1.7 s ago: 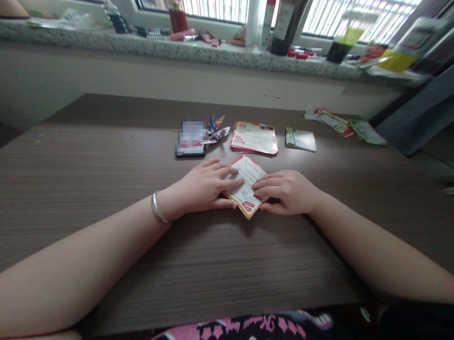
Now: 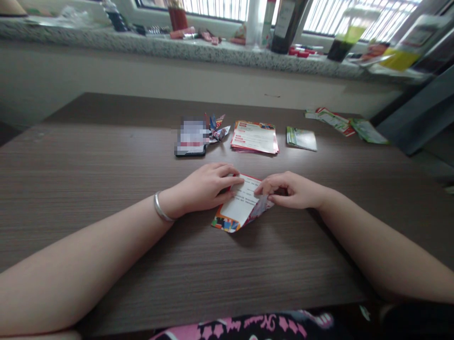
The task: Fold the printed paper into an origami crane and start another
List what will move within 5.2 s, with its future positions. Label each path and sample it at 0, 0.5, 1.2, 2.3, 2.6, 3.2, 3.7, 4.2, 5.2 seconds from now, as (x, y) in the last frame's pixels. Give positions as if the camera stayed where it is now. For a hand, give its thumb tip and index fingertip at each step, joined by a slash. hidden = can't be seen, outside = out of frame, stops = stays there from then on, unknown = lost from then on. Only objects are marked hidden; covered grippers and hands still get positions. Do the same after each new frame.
colorful printed square paper: (243, 203) (250, 205) (257, 206) (250, 203) (248, 205) (245, 215) (245, 214) (246, 215) (246, 208)
left hand: (234, 192)/(244, 183) (235, 194)/(245, 185) (236, 191)/(244, 187) (242, 193)/(240, 178) (242, 194)/(236, 181) (243, 197)/(234, 185) (242, 195)/(235, 180) (242, 196)/(234, 186) (241, 191)/(232, 182)
right hand: (270, 201)/(264, 203) (266, 191)/(261, 193) (262, 179)/(258, 181) (255, 184)/(254, 180) (253, 185)/(252, 182) (250, 191)/(248, 185) stops

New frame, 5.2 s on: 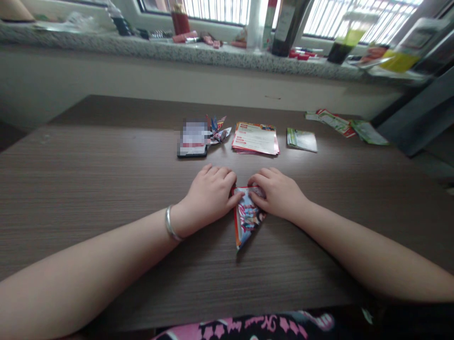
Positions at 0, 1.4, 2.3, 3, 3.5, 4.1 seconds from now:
colorful printed square paper: (248, 212) (254, 203) (251, 208) (242, 197) (234, 196) (232, 198)
left hand: (243, 194)/(234, 186) (240, 189)/(238, 177) (243, 185)/(238, 188) (248, 178)/(248, 180) (231, 171)/(230, 167) (229, 170)/(228, 166)
right hand: (251, 193)/(251, 187) (260, 177)/(265, 181) (258, 182)/(263, 185) (257, 179)/(263, 183) (257, 207)/(249, 210) (258, 218)/(246, 218)

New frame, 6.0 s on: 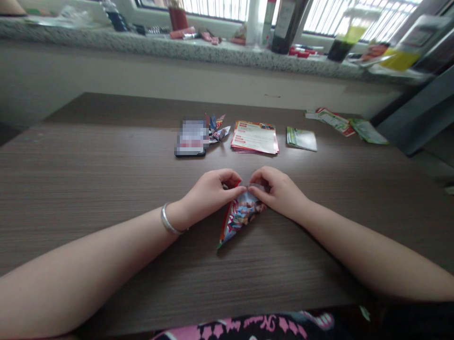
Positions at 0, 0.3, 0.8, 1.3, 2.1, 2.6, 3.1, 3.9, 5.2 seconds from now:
colorful printed square paper: (240, 210) (240, 194) (241, 188) (242, 184) (242, 189) (242, 190) (241, 191) (239, 193) (230, 198)
left hand: (246, 189)/(242, 189) (245, 176)/(240, 178) (244, 175)/(238, 173) (237, 168)/(237, 172) (242, 171)/(240, 177) (242, 172)/(238, 180) (240, 174)/(236, 183) (240, 174)/(240, 176) (232, 177)/(226, 182)
right hand: (252, 188)/(252, 186) (255, 182)/(252, 181) (254, 182)/(257, 185) (257, 181)/(255, 179) (256, 181)/(256, 182) (255, 181)/(256, 183) (255, 182)/(256, 184) (253, 182)/(255, 186) (246, 207)/(237, 201)

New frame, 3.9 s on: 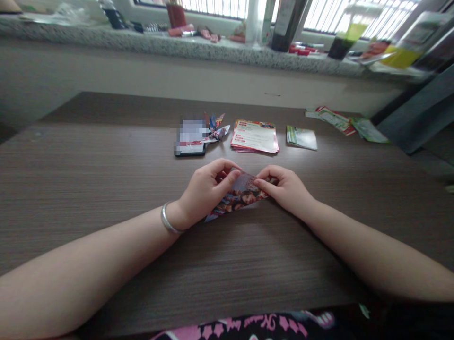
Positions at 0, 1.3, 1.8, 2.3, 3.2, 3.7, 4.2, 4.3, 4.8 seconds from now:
colorful printed square paper: (240, 193) (230, 197) stops
left hand: (240, 173)/(240, 175) (232, 177)/(226, 181) (228, 173)/(223, 178) (228, 174)/(222, 178) (226, 174)/(223, 178) stops
right hand: (254, 182)/(255, 185) (246, 207)/(237, 201) (246, 203)/(238, 200) (247, 208)/(241, 207) (249, 205)/(249, 203) (261, 194)/(262, 194) (272, 189)/(272, 191) (273, 188)/(272, 190) (273, 175)/(272, 177)

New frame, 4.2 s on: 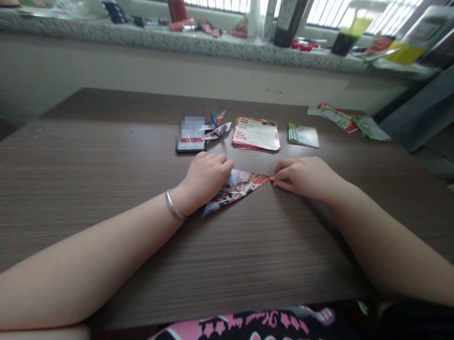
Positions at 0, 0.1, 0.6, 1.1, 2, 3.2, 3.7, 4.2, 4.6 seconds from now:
colorful printed square paper: (233, 187) (232, 187) (233, 187) (232, 177) (246, 162) (246, 165) (246, 168) (245, 169) (247, 165)
left hand: (226, 169)/(225, 173) (227, 169)/(224, 173) (226, 169)/(224, 173) (227, 159)/(226, 158) (245, 186)/(253, 178) (222, 183)/(222, 184) (206, 182)/(208, 186) (198, 178)/(200, 184) (231, 179)/(244, 173)
right hand: (275, 182)/(274, 184) (276, 181)/(274, 184) (275, 168)/(274, 171) (255, 188)/(243, 188) (260, 178)/(252, 178) (264, 179)/(255, 180) (265, 180)/(259, 183) (266, 185)/(261, 185) (265, 183)/(256, 179)

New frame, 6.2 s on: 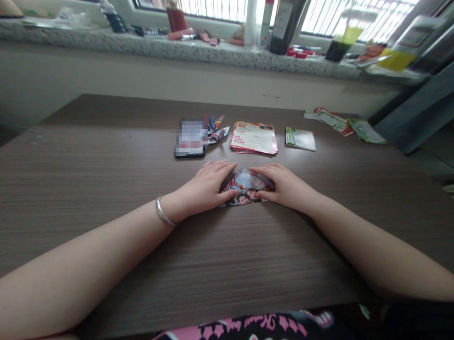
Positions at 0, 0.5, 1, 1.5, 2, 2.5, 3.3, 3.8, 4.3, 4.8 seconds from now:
colorful printed square paper: (246, 188) (240, 201) (240, 208) (240, 200) (237, 202) (240, 201) (249, 195) (252, 195) (257, 193) (257, 182)
left hand: (237, 192)/(236, 167) (237, 189)/(238, 183) (241, 184)/(237, 188) (241, 181)/(241, 183) (240, 178)/(233, 190) (244, 185)/(229, 194) (245, 190)/(233, 197) (241, 192)/(246, 184) (249, 206)/(255, 200) (251, 211)/(259, 190)
right hand: (256, 194)/(249, 171) (251, 195)/(244, 179) (245, 189)/(248, 187) (248, 182)/(250, 183) (245, 178)/(250, 186) (248, 177)/(251, 186) (248, 175)/(252, 179) (252, 174)/(256, 179) (255, 175)/(258, 177) (264, 165)/(266, 168)

